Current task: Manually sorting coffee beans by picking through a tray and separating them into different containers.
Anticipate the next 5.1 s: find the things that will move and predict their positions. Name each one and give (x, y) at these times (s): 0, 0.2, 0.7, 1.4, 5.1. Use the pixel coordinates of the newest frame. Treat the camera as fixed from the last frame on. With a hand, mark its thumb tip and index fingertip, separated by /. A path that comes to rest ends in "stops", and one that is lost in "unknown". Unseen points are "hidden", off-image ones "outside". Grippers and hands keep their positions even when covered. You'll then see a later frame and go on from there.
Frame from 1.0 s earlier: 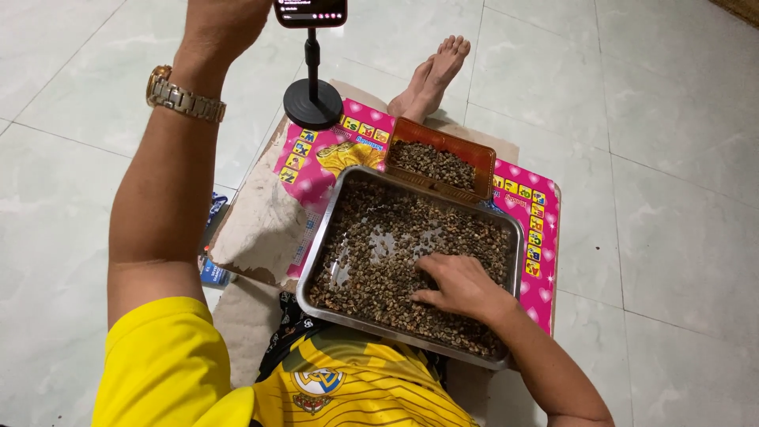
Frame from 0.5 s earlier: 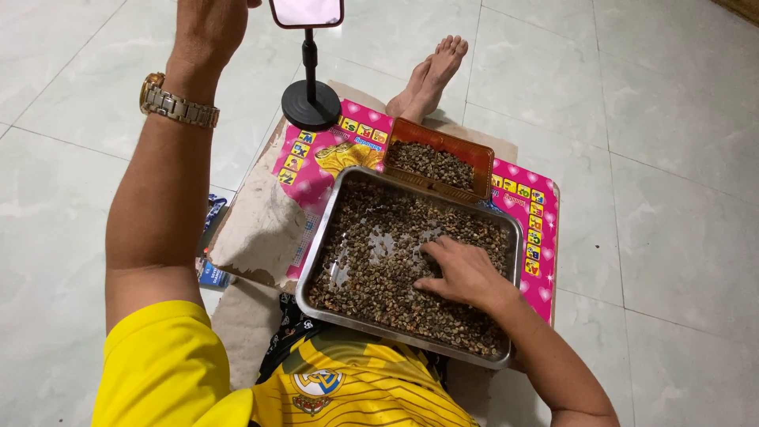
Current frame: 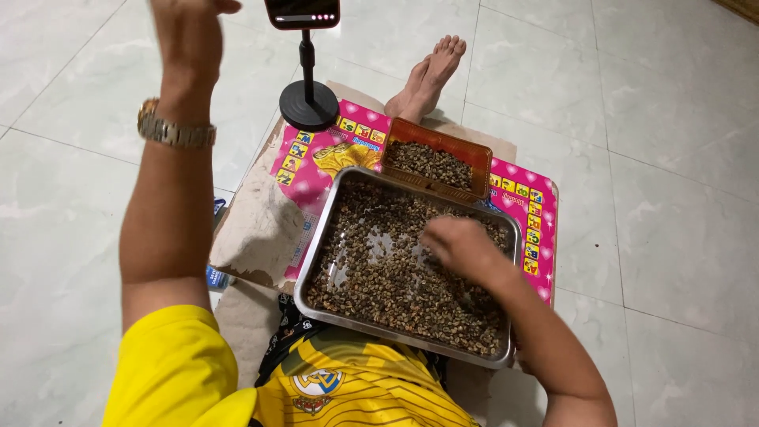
pinch of coffee beans: (426, 241) (451, 172) hidden hidden hidden
right hand: (426, 236)/(431, 238) (449, 170)/(447, 170) (432, 237)/(435, 218) (422, 271)/(420, 269) (423, 275)/(420, 268)

